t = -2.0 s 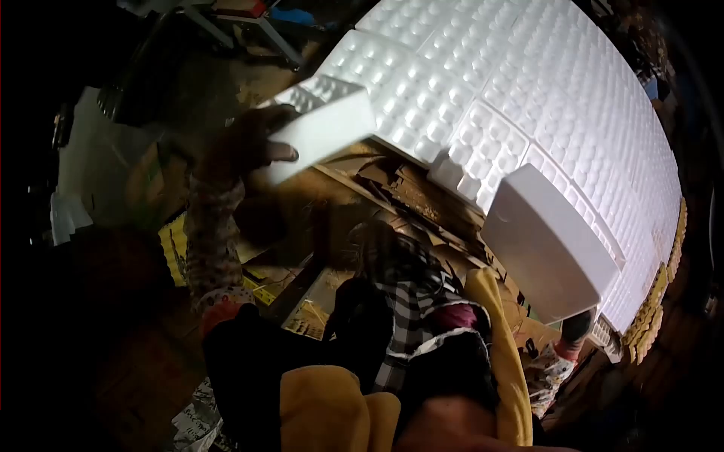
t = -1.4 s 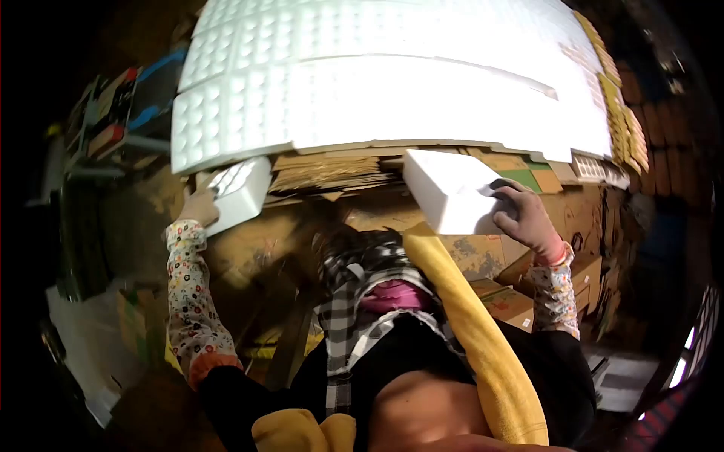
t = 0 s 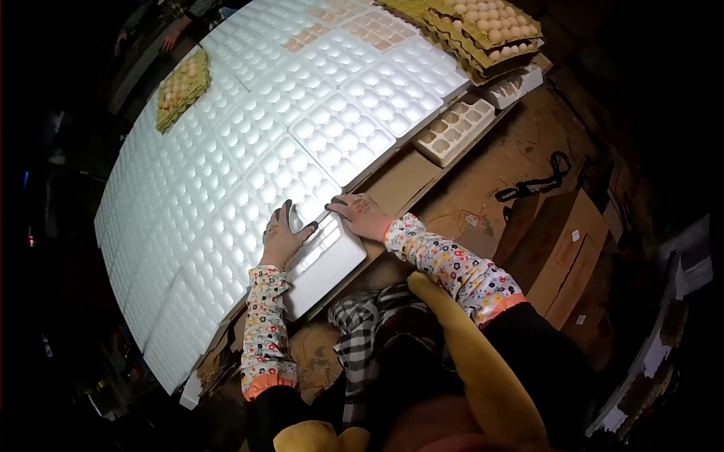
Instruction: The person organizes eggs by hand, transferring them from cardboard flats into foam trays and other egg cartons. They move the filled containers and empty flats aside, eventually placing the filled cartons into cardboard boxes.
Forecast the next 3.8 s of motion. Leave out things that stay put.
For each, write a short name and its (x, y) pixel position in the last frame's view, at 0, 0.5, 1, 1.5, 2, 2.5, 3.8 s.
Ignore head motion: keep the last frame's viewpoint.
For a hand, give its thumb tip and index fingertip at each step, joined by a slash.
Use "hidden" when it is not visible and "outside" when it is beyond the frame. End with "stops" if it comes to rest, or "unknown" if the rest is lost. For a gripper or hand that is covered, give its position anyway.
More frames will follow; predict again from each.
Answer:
white foam egg tray: (325, 263) (332, 242) stops
handful of brown eggs: hidden hidden (495, 29) (478, 13) (469, 1) (423, 65) hidden
handful of brown eggs: hidden hidden (505, 32) (490, 10) (482, 5) (431, 61) hidden
left hand: (311, 226)/(290, 203) (360, 139)/(339, 120) (506, 39)/(494, 24) (482, 16)/(469, 12) (477, 3)/(460, 1) (434, 76)/(433, 69) outside
right hand: (346, 218)/(331, 207) (499, 156)/(493, 145) (511, 43)/(500, 26) (500, 22)/(497, 17) (492, 16)/(481, 7) (446, 64)/(438, 66) outside

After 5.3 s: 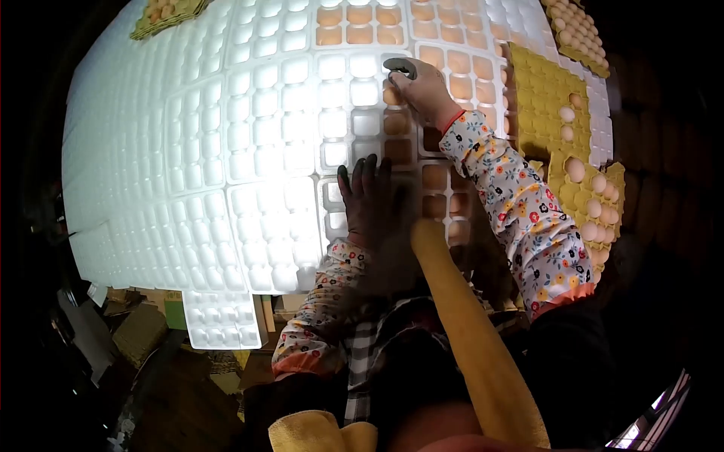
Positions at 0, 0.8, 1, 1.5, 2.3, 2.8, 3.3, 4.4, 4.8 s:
handful of brown eggs: hidden (605, 191) (599, 217) (612, 205) (373, 269) (364, 214) hidden hidden hidden
handful of brown eggs: hidden (635, 185) (612, 193) (634, 193) (550, 308) (390, 217) hidden hidden hidden
handful of brown eggs: hidden hidden hidden hidden hidden hidden (574, 277) (592, 240) (351, 281)
handful of brown eggs: hidden hidden hidden hidden hidden hidden (579, 293) (596, 244) (536, 288)
left hand: (401, 189)/(385, 159) (618, 179)/(607, 173) (601, 225)/(596, 210) (622, 197)/(617, 189) (377, 287)/(369, 256) (370, 214)/(370, 192) (567, 306)/(578, 287) (580, 255)/(586, 235) (355, 295)/(353, 273)
right hand: (390, 72)/(387, 71) (639, 189)/(634, 172) (620, 196)/(620, 178) (627, 206)/(628, 180) (550, 323)/(547, 286) (383, 217)/(379, 201) (575, 302)/(587, 286) (585, 264)/(595, 242) (535, 305)/(536, 271)

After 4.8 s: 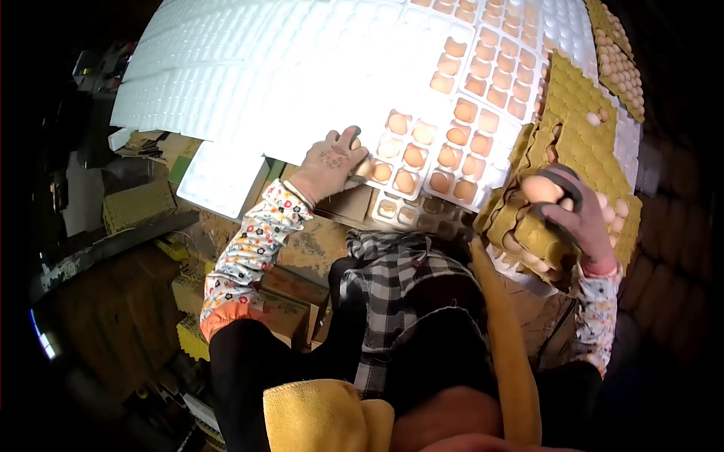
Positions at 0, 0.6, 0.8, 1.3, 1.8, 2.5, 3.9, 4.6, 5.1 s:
yellow cardboard egg flat: (583, 203) (583, 203) (583, 203) (583, 203) (583, 203) (583, 203) (583, 203) (583, 203) (569, 195)
handful of brown eggs: (361, 160) (366, 103) hidden hidden hidden hidden hidden hidden hidden
handful of brown eggs: (545, 192) (380, 81) hidden hidden hidden hidden hidden hidden hidden
handful of brown eggs: hidden hidden hidden hidden (605, 206) (627, 204) (412, 24) hidden hidden
handful of brown eggs: hidden hidden hidden (601, 267) (602, 282) (621, 278) (431, 28) hidden hidden
pale brown egg: hidden hidden hidden hidden hidden hidden hidden (623, 205) (474, 22)
left hand: (357, 177)/(366, 153) (371, 100)/(367, 81) (251, 79)/(285, 79) (244, 313)/(304, 329) (593, 217)/(615, 200) (624, 213)/(632, 207) (418, 24)/(417, 11) (614, 213)/(622, 201) (481, 25)/(469, 11)
right hand: (543, 208)/(546, 178) (379, 75)/(383, 70) (381, 85)/(375, 81) unknown

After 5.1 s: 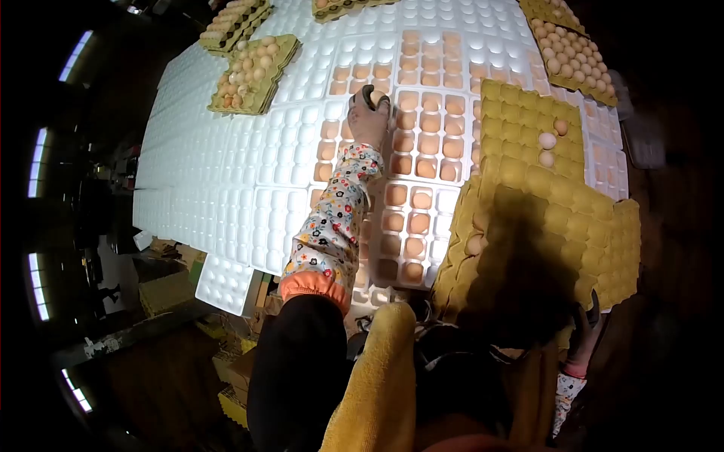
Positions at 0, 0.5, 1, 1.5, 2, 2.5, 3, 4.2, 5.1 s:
yellow cardboard egg flat: (532, 251) (635, 294) (614, 257) stops
pale brown egg: (377, 99) (379, 149) hidden hidden hidden hidden hidden hidden hidden
handful of brown eggs: hidden hidden (452, 324) (458, 294) (471, 259) (440, 189) (332, 103) hidden hidden
handful of brown eggs: hidden hidden (528, 346) (514, 335) (516, 317) (492, 283) (352, 104) hidden hidden
handful of brown eggs: hidden hidden hidden hidden hidden hidden hidden (496, 200) (483, 233)
handful of brown eggs: hidden hidden hidden hidden hidden hidden hidden (517, 206) (520, 233)
left hand: (384, 99)/(369, 88) (389, 153)/(386, 136) (443, 336)/(459, 323) (455, 320)/(452, 293) (460, 283)/(463, 269) (444, 213)/(443, 189) (337, 99)/(333, 94) (492, 210)/(503, 193) (471, 256)/(479, 236)
right hand: (579, 307)/(585, 290) (607, 339)/(614, 334) (519, 354)/(536, 332) (501, 334)/(505, 319) (521, 315)/(517, 292) (488, 299)/(502, 269) (352, 115)/(356, 97) (524, 209)/(520, 187) (522, 239)/(521, 225)

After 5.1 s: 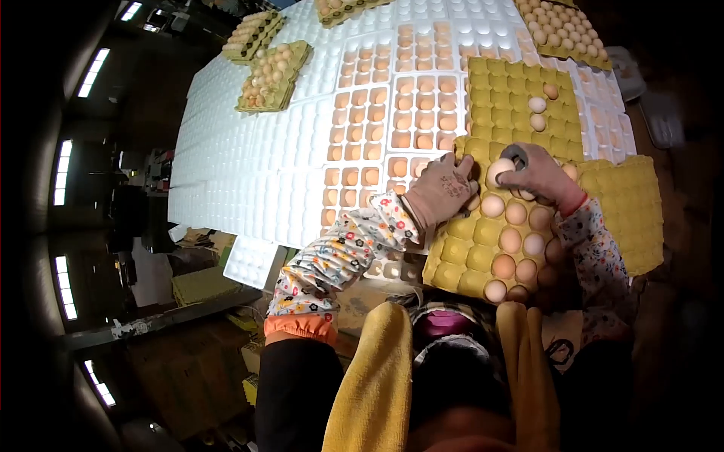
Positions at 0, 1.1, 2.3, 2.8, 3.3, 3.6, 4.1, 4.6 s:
handful of brown eggs: (469, 181) (278, 147) hidden hidden hidden hidden hidden hidden
handful of brown eggs: (503, 174) (303, 141) hidden hidden hidden hidden hidden hidden
handful of brown eggs: hidden hidden (526, 175) (528, 171) (492, 173) (510, 182) (465, 193) (285, 223)
handful of brown eggs: hidden hidden (570, 177) (575, 196) (547, 193) (585, 219) (549, 218) (297, 212)
left hand: (460, 203)/(467, 184) (279, 144)/(277, 135) (508, 125)/(516, 126) (523, 165)/(523, 146) (506, 154)/(500, 149) (506, 176)/(511, 165) (461, 173)/(476, 182) (294, 230)/(284, 221)
right hand: (504, 178)/(504, 168) (303, 149)/(300, 140) (569, 181)/(570, 157) (577, 204)/(573, 189) (536, 204)/(550, 184) (588, 217)/(574, 198) (545, 219)/(541, 203) (289, 207)/(295, 204)

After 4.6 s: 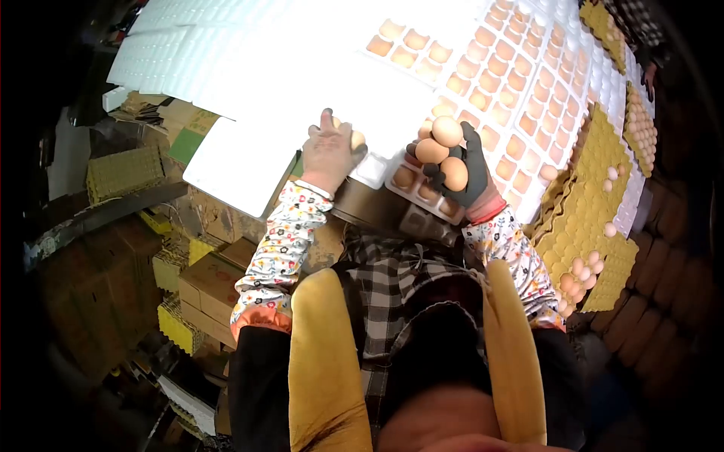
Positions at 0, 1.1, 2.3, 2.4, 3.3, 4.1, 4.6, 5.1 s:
handful of brown eggs: hidden hidden (591, 272) (578, 279) (355, 165) (327, 96) hidden hidden
handful of brown eggs: hidden (588, 288) (602, 293) (593, 283) (497, 240) (358, 61) hidden hidden
left hand: (362, 151)/(345, 131) (500, 109)/(501, 90) (601, 271)/(598, 264) (579, 289)/(584, 271) (365, 176)/(337, 164) (336, 106)/(327, 83) (530, 210)/(545, 189) (591, 287)/(589, 280)
right hand: (447, 141)/(432, 132) (588, 288)/(591, 282) (603, 292)/(605, 277) (588, 293)/(592, 277) (503, 236)/(493, 219) (358, 51)/(355, 51) (575, 316)/(590, 306) (582, 316)/(584, 304)

